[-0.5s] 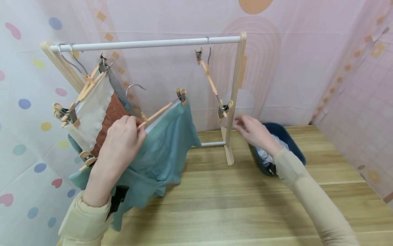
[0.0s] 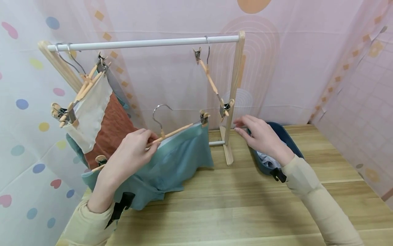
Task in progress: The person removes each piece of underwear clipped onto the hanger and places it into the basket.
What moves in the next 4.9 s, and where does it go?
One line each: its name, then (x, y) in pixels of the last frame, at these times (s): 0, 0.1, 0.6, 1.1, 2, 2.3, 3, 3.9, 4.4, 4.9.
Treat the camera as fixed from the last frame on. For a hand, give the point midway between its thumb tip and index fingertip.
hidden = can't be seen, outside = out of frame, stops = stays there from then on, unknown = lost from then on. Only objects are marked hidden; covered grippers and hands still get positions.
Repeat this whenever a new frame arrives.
teal boxer briefs: (160, 165) (165, 168) (179, 173) (184, 174) (195, 182) (194, 193) (193, 199) stops
wooden clip hanger: (163, 138) (167, 140) (181, 147) (188, 150) (195, 150) (198, 150) (210, 148) (215, 150) (221, 148) (223, 146)
left hand: (151, 143) (155, 146) (167, 152) (173, 153) (179, 152) (181, 152) (195, 150) (185, 154) (162, 154) (159, 149)
right hand: (225, 127) (224, 129) (218, 135) (231, 144) (245, 150) (245, 145) (216, 147) (217, 150) (223, 149) (225, 148)

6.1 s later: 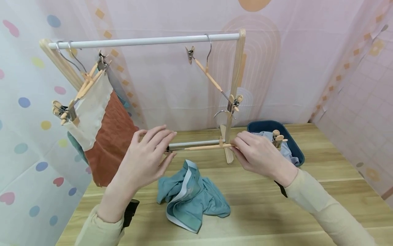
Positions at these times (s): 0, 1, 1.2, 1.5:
wooden clip hanger: (221, 146) (206, 148) (207, 148) hidden
left hand: (167, 144) (164, 154) (165, 153) unknown
right hand: (222, 146) (211, 144) (215, 135) unknown

